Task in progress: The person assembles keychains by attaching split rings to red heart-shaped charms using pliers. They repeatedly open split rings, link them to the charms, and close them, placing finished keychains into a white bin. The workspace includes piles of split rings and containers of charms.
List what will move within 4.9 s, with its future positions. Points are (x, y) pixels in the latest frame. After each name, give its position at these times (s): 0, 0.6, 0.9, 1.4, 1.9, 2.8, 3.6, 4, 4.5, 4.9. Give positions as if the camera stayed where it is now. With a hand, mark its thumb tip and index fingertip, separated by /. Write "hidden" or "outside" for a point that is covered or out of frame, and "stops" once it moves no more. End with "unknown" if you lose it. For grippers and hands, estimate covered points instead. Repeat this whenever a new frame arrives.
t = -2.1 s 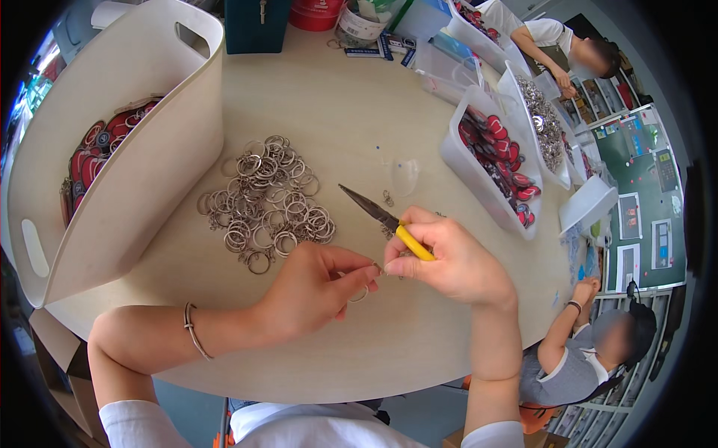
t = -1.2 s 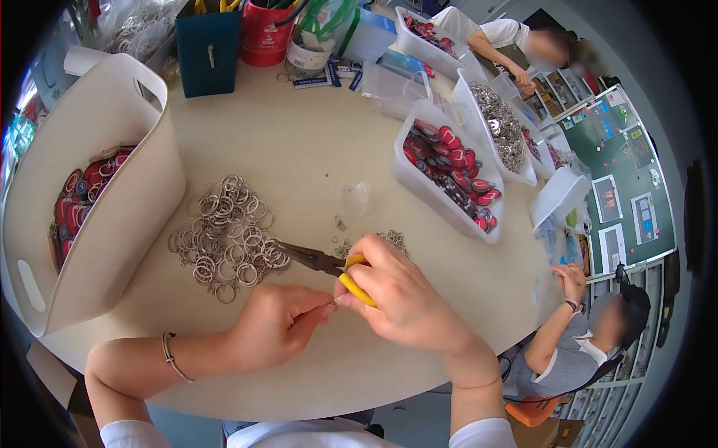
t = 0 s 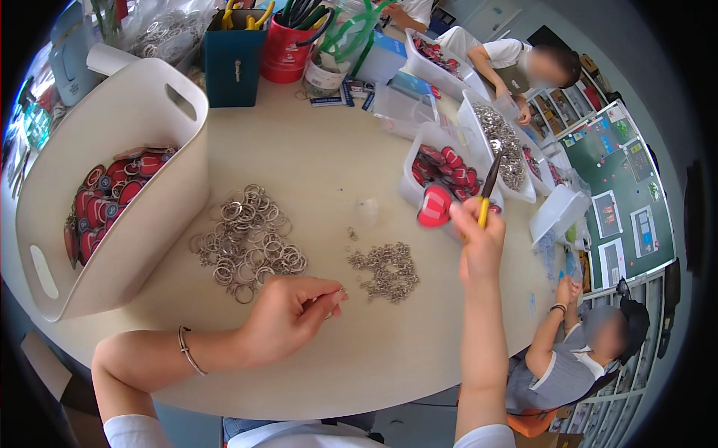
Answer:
yellow-handled pliers: (486, 194) (424, 256) (442, 274) (411, 280) (405, 300) (412, 322) (400, 333) (395, 335) (386, 337) (386, 335)
red heart charm: (435, 206) (370, 296) (371, 299) (364, 304) (357, 308) (352, 306) (361, 296) stops
left hand: (336, 299)/(342, 304) (336, 307)/(343, 297) (335, 311)/(341, 300) (319, 313)/(340, 292) (314, 307)/(338, 290) (333, 313)/(351, 290) (319, 315)/(346, 290) stops
right hand: (450, 209)/(456, 219) (387, 289)/(393, 292) (387, 298)/(396, 297) (381, 306)/(391, 316) (381, 328)/(408, 321) (426, 333)/(441, 331) (389, 348)/(413, 344) (386, 349)/(411, 349) (382, 346)/(403, 352) (389, 347)/(408, 351)

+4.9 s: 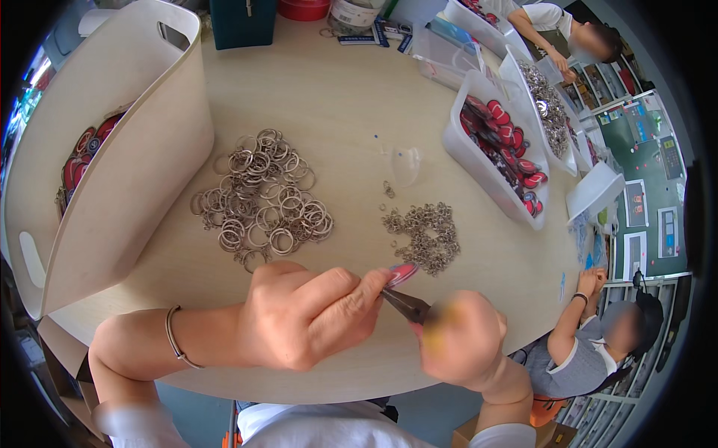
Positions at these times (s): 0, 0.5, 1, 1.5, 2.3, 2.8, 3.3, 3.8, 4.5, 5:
yellow-handled pliers: (422, 314) (425, 310) (351, 174) (335, 178) (421, 193) (418, 185) (418, 197) (412, 232) (416, 232) (489, 112)
red heart charm: (401, 273) (405, 274) (31, 113) hidden hidden hidden hidden hidden hidden hidden
metal split ring with chain: hidden hidden hidden hidden (384, 231) (366, 259) (372, 259) (385, 284) hidden hidden
small bunch of split rings: hidden hidden (313, 219) (312, 228) (340, 224) stops
right hand: (423, 328)/(446, 336) (415, 325)/(446, 329) (337, 218)/(350, 204) (324, 218)/(341, 212) (389, 229)/(399, 224) (398, 215)/(403, 207) (387, 240)/(396, 235) (389, 288)/(395, 278) (387, 285)/(395, 278) (486, 124)/(497, 122)

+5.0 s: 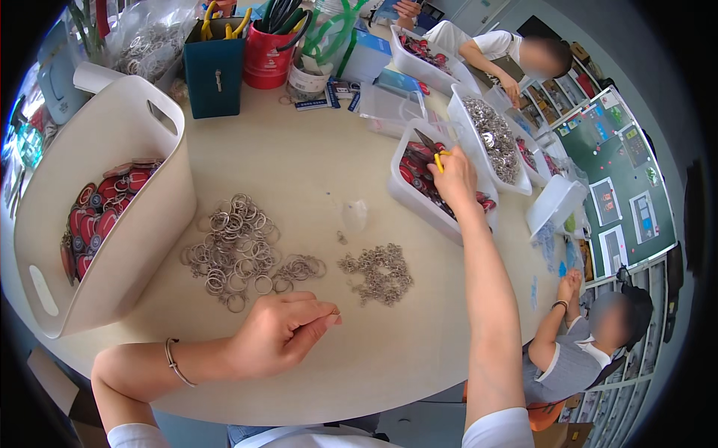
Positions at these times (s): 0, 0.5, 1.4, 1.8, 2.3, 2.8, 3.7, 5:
yellow-handled pliers: (434, 152) (440, 230) (402, 290) (403, 315) (379, 293) (393, 315) (403, 333) (385, 340)
red heart charm: hidden (387, 265) (359, 300) (361, 307) (349, 302) (357, 307) (347, 310) (346, 307)
left hand: (328, 321)/(335, 320) (322, 317)/(332, 314) (325, 324)/(330, 308) (322, 325)/(325, 311) (306, 324)/(322, 312) (309, 320)/(330, 304) (317, 325)/(333, 308) (305, 328)/(332, 306)
right hand: (432, 164)/(442, 160) (410, 249)/(408, 258) (351, 319)/(350, 303) (348, 324)/(362, 313) (352, 317)/(349, 328) (386, 336)/(416, 323) (390, 352)/(418, 346) (378, 349)/(398, 352)

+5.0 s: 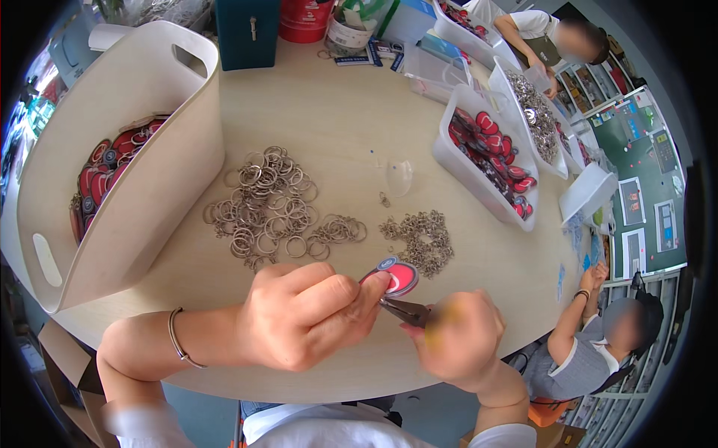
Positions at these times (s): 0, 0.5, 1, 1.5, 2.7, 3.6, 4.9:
yellow-handled pliers: (424, 316) (420, 315) (341, 197) (432, 200) (419, 252) (383, 268) (496, 111)
red heart charm: (394, 277) (390, 270) (100, 162) hidden hidden hidden hidden
metal split ring with chain: hidden hidden hidden (387, 236) (377, 301) (378, 309) (368, 273)
left hand: (343, 299)/(380, 276) (339, 283)/(372, 266) (73, 150)/(61, 135) (377, 265)/(389, 285) (381, 310)/(379, 310) (383, 321)/(372, 325) (357, 281)/(362, 279)
right hand: (415, 325)/(438, 330) (405, 328)/(435, 329) (340, 232)/(350, 220) (389, 242)/(399, 234) (397, 285)/(417, 280) (389, 302)/(406, 294) (477, 121)/(485, 123)

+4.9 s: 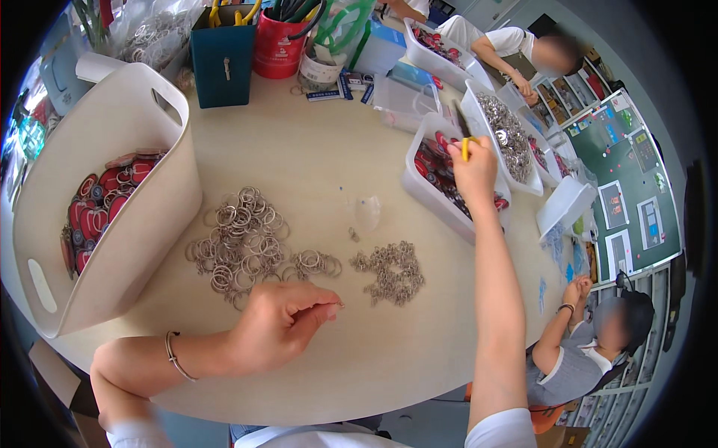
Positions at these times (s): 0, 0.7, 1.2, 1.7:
yellow-handled pliers: (466, 137) (385, 271) (429, 270) (399, 276)
red heart charm: hidden (358, 318) (376, 308) (365, 313)
left hand: (329, 312)/(333, 310) (337, 313)/(343, 311) (328, 303)/(333, 298) (318, 322)/(330, 309)
right hand: (447, 149)/(455, 149) (363, 301)/(376, 291) (388, 294)/(393, 296) (371, 302)/(390, 299)

